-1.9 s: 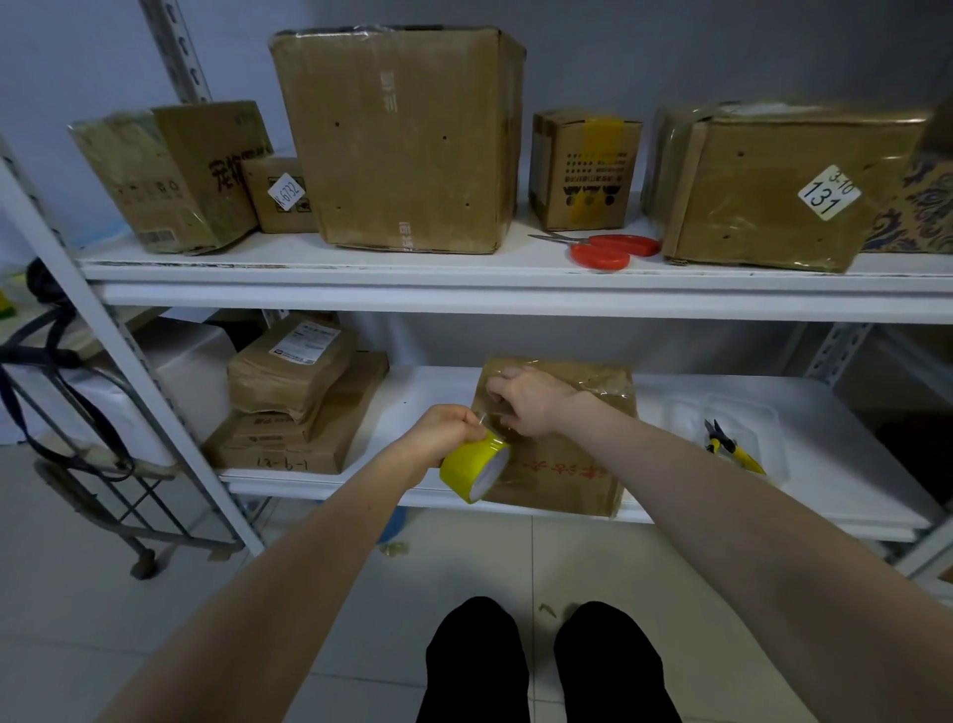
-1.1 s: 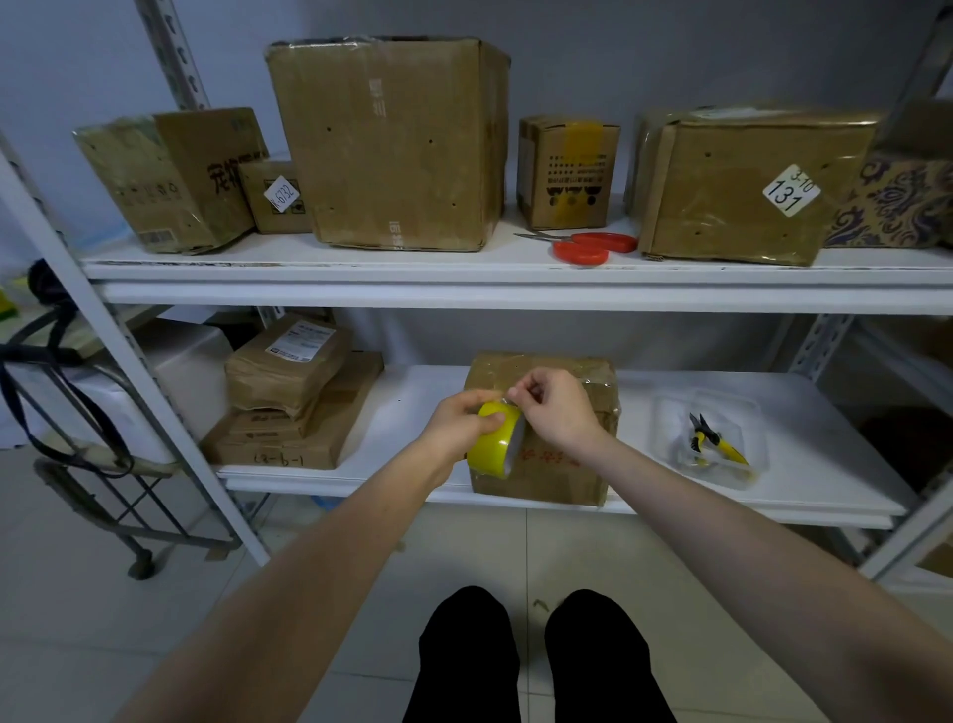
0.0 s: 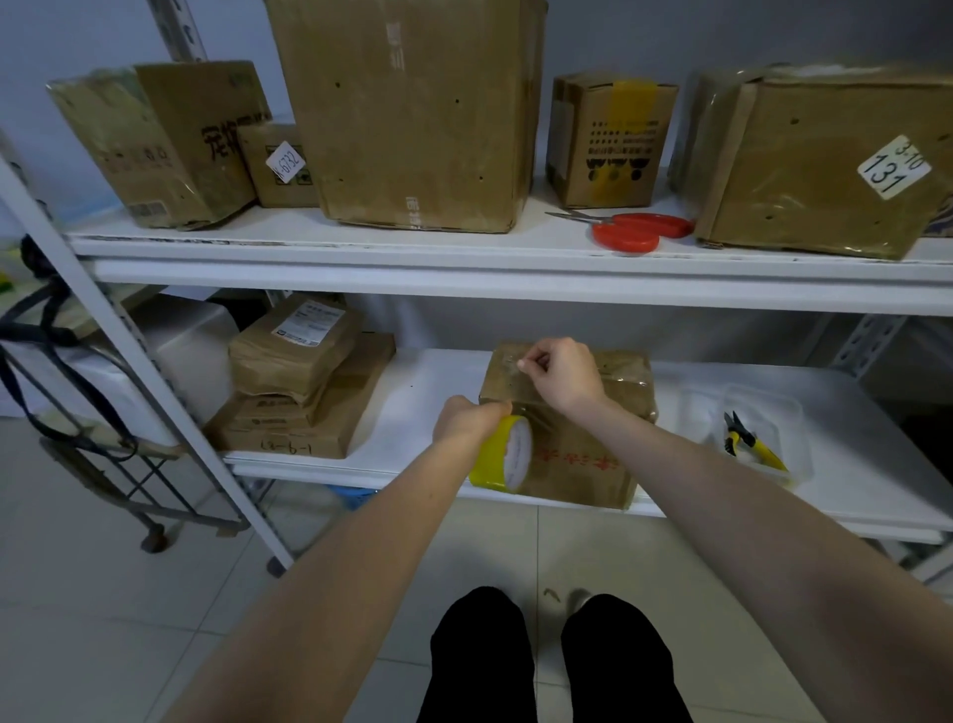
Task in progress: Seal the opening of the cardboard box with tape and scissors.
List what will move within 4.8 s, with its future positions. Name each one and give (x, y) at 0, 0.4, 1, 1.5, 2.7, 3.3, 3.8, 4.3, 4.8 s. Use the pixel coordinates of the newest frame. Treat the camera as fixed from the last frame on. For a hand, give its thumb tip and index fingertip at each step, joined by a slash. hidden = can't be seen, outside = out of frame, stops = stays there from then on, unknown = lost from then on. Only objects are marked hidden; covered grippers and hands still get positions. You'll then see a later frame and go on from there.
yellow tape roll: (500, 452) (499, 459) (503, 462) (506, 460) (503, 478) (499, 478) (493, 470) (494, 478) (492, 481)
red-handled scissors: (625, 228) (625, 228) (625, 228) (625, 228) (625, 228) (600, 228) (594, 239) (604, 418) (580, 448)
left hand: (509, 400)/(479, 412) (511, 416)/(486, 426) (491, 407)/(511, 395) (495, 416)/(512, 402) (506, 428)/(493, 433) (504, 432)/(493, 435) (499, 422)/(490, 427) (512, 426)/(490, 435) (504, 435)/(495, 436)
right hand: (521, 359)/(526, 368) (518, 375)/(521, 381) (526, 373)/(554, 331) (529, 397)/(524, 372) (506, 405)/(524, 382) (623, 236)/(641, 218) (581, 240)/(633, 243) (581, 421)/(615, 445) (552, 447)/(593, 462)

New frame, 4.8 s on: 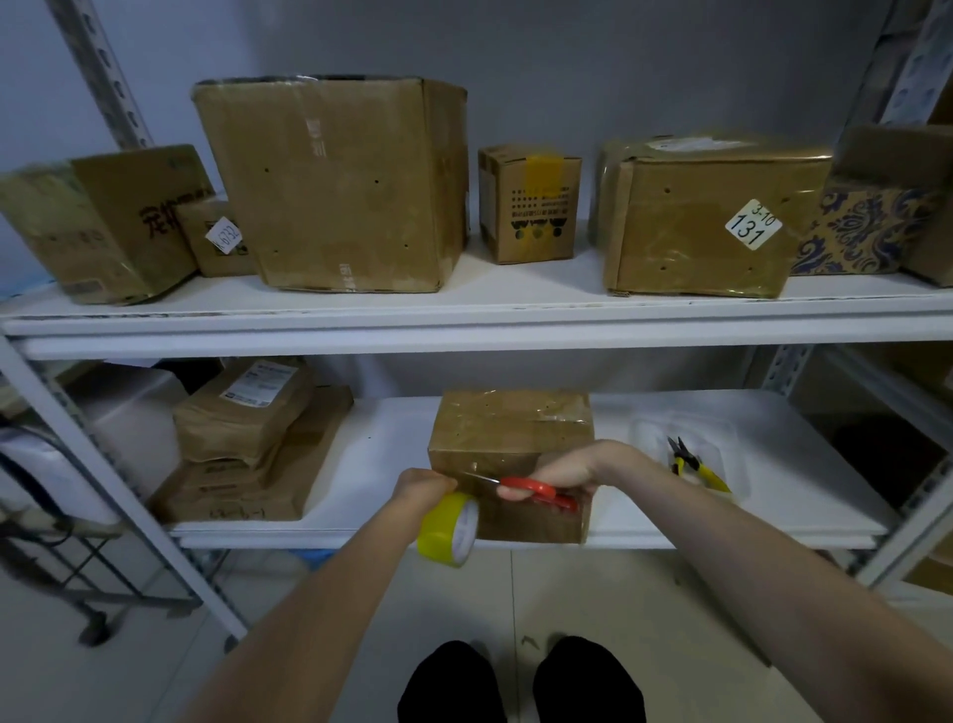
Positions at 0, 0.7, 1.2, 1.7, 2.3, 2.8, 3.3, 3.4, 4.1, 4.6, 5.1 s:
yellow tape roll: (447, 529) (434, 520) (437, 518) (437, 524) (401, 535) (404, 502) (405, 495) (414, 494) (450, 503) (461, 494) (455, 495)
cardboard box with red writing and a white shipping label: (511, 464) (511, 464) (511, 464) (511, 464) (515, 460) (478, 449) (487, 451) stops
red-handled scissors: (526, 489) (529, 477) (534, 294) (537, 284) stops
left hand: (455, 481)/(449, 483) (443, 471)/(441, 478) (445, 469)/(440, 476) (443, 470)/(441, 480) (413, 488)/(411, 497) (422, 454)/(424, 457) (423, 444)/(422, 448) (432, 443)/(432, 446) (462, 452)/(466, 448) (481, 452)/(472, 463) (483, 446)/(460, 434)
right hand: (497, 490)/(537, 503) (497, 487)/(541, 498) (519, 294)/(555, 275) (444, 362)/(440, 362) (449, 467)/(468, 432) (517, 446)/(497, 445) (543, 461)/(517, 445) (567, 452)/(543, 440) (474, 454)/(478, 466) (504, 416)/(508, 427) (512, 399)/(513, 408)

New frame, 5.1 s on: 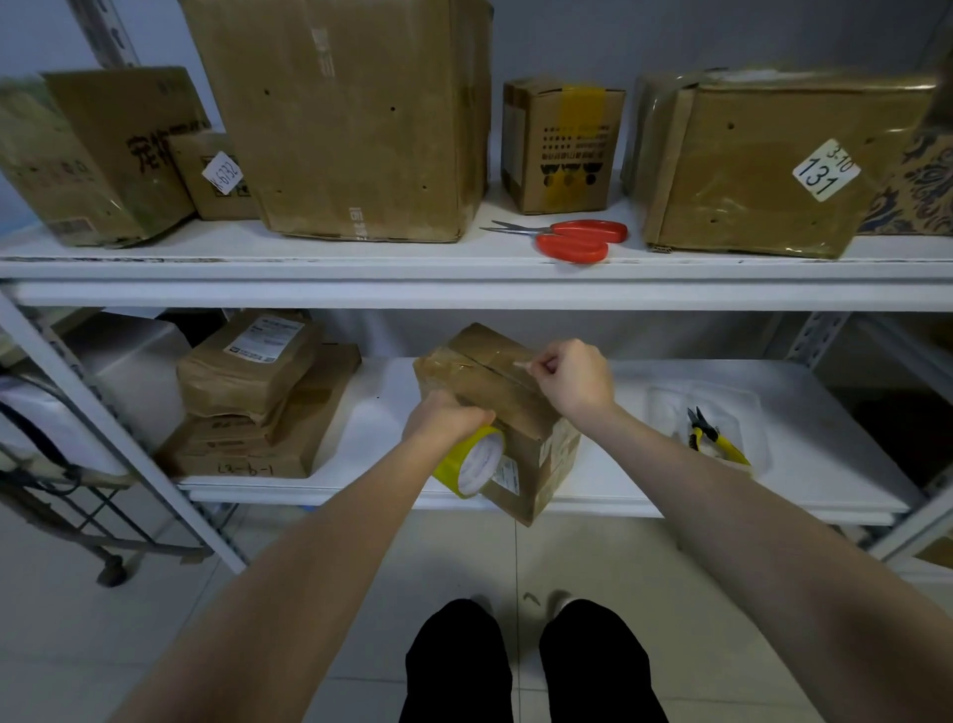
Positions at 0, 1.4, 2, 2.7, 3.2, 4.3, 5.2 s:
yellow tape roll: (469, 459) (481, 463) (470, 483) (494, 481) stops
red-handled scissors: (567, 237) (567, 237) (567, 237) (567, 237) (567, 237) (547, 250) (596, 486)
left hand: (500, 411)/(475, 397) (471, 410)/(475, 392) (486, 430)/(457, 427) (502, 437)/(480, 446) (503, 444)/(498, 428) (492, 434)/(490, 428) (491, 441)/(493, 439)
right hand: (531, 362)/(532, 372) (508, 396)/(512, 370) (497, 415)/(507, 378) (517, 407)/(500, 380) (498, 389)/(494, 380) (532, 261)/(575, 246) (561, 479)/(612, 513)

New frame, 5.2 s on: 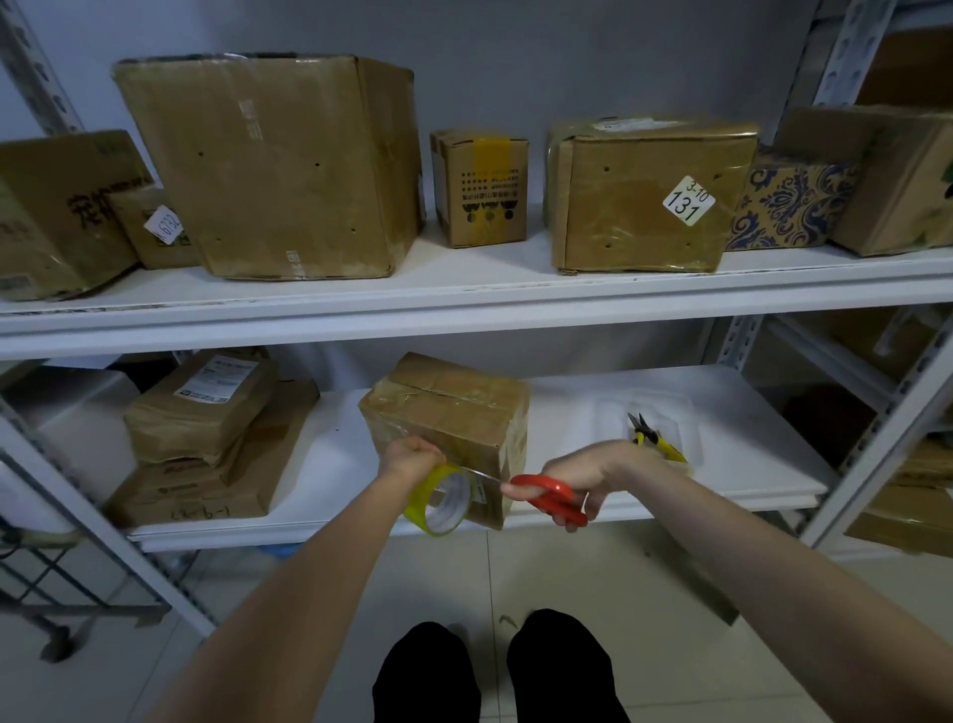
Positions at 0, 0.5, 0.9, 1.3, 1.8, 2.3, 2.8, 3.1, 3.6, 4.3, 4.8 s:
yellow tape roll: (438, 499) (438, 504) (411, 501) (404, 494) (408, 475) (380, 478) (387, 481) (399, 476) (413, 465) (444, 483) (450, 476)
cardboard box with red writing and a white shipping label: (448, 434) (448, 434) (448, 434) (448, 434) (448, 434) (446, 441) (466, 436) (478, 433) stops
red-handled scissors: (536, 492) (497, 482) (505, 477) (520, 475) (482, 277) (493, 267) stops
left hand: (440, 460)/(441, 457) (445, 465)/(441, 462) (422, 451)/(429, 459) (408, 448)/(418, 453) (413, 431)/(420, 432) (384, 434)/(391, 437) (387, 438)/(394, 436) (401, 427)/(406, 429) (413, 423)/(400, 408) (441, 431)/(442, 465) (440, 433)/(439, 441)
right hand: (500, 487)/(550, 514) (459, 471)/(509, 500) (474, 477)/(492, 481) (488, 486)/(516, 492) (468, 275)/(501, 258) (438, 410)/(448, 398) (514, 417)/(489, 399) (474, 414)/(460, 409) (438, 428)/(444, 442) (452, 386)/(454, 394) (441, 399)/(448, 401)

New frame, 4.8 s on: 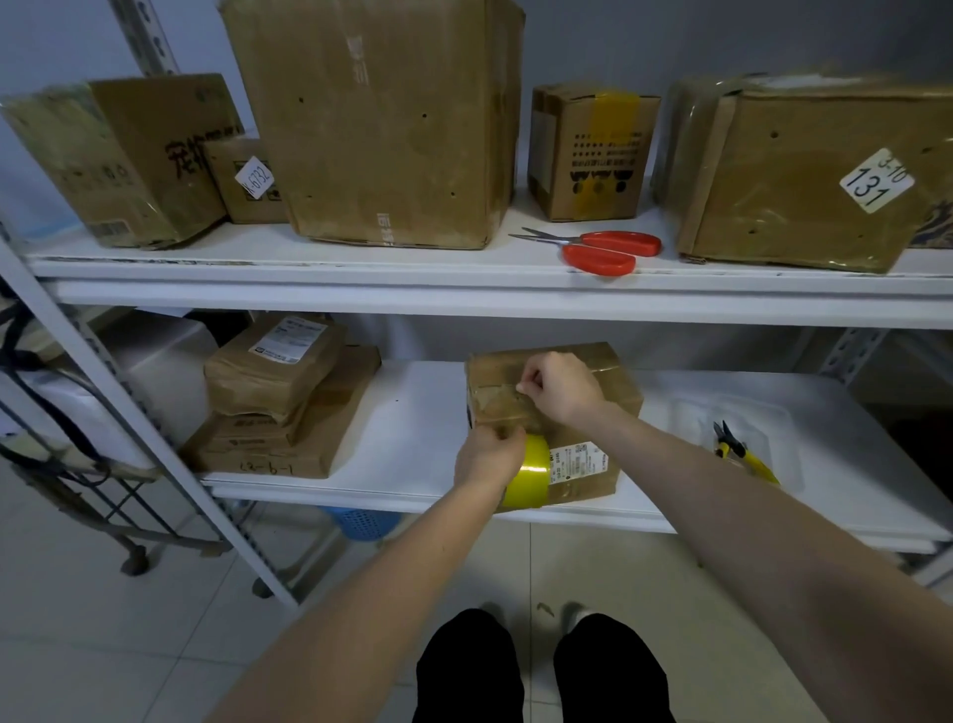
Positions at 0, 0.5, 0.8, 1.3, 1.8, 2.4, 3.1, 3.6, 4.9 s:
yellow tape roll: (524, 471) (525, 472) (525, 472) (522, 471) (485, 493) (489, 488) stops
red-handled scissors: (597, 249) (597, 249) (597, 249) (597, 249) (597, 249) (597, 249) (597, 249) (571, 251) (558, 469)
left hand: (516, 423)/(513, 431) (499, 432)/(519, 401) (500, 433)/(518, 407) (484, 412)/(470, 418) (504, 451)/(482, 467) (500, 451)/(488, 449) (492, 434)/(483, 440) (496, 451)/(483, 450) (491, 449)/(485, 449)
right hand: (518, 386)/(524, 389) (516, 392)/(532, 352) (546, 414)/(509, 400) (548, 423)/(522, 386) (536, 422)/(511, 394) (492, 415)/(509, 391) (569, 283)/(559, 272) (563, 258)/(606, 256) (526, 469)/(572, 488)

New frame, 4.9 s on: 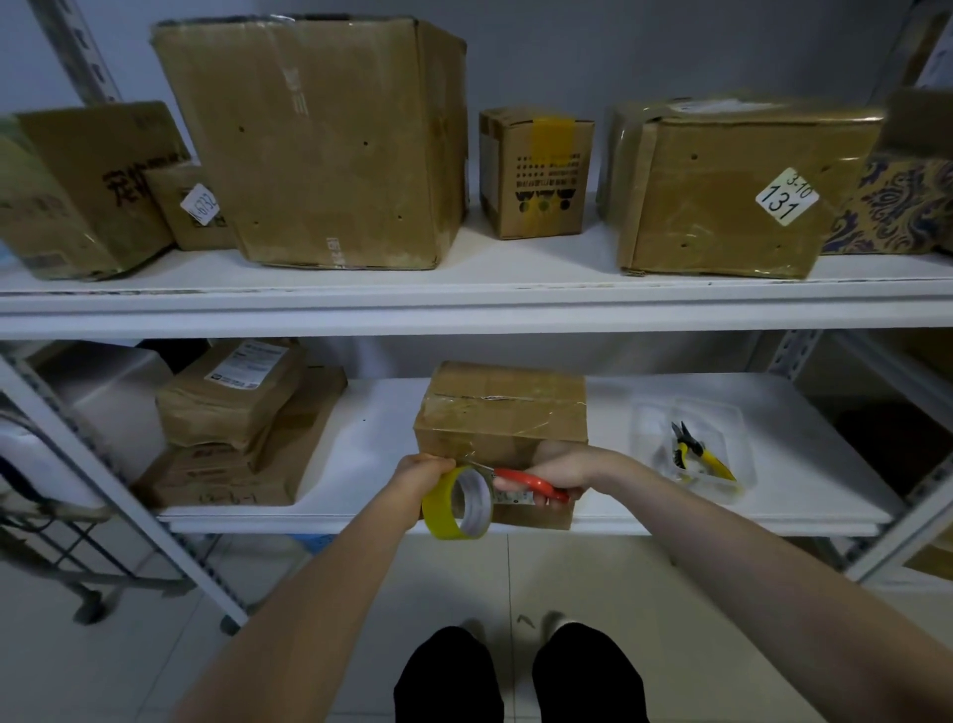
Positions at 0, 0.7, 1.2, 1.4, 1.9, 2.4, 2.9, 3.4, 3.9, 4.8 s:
yellow tape roll: (457, 502) (432, 511) (417, 490) (418, 484) (398, 495) (403, 489) (422, 486) (463, 496) (476, 472) (476, 514)
cardboard box with red writing and a white shipping label: (503, 443) (503, 443) (503, 443) (503, 443) (504, 445) (506, 437) (491, 453) (483, 463) stops
red-handled scissors: (520, 480) (514, 404) (531, 271) stops
left hand: (456, 464)/(450, 465) (454, 461)/(442, 467) (428, 439)/(425, 448) (425, 435)/(425, 443) (406, 443)/(407, 448) (415, 436)/(410, 443) (436, 432)/(433, 434) (472, 441)/(475, 446) (468, 441)/(457, 422) (495, 459)/(476, 447)
right hand: (488, 482)/(534, 499) (503, 421)/(517, 420) (522, 271)/(558, 256) (532, 226)/(525, 215) (477, 452)/(470, 431) (549, 412)/(529, 411) (581, 421)/(546, 421) (514, 418)/(508, 432) (499, 424)/(520, 447) (523, 429)/(537, 445)

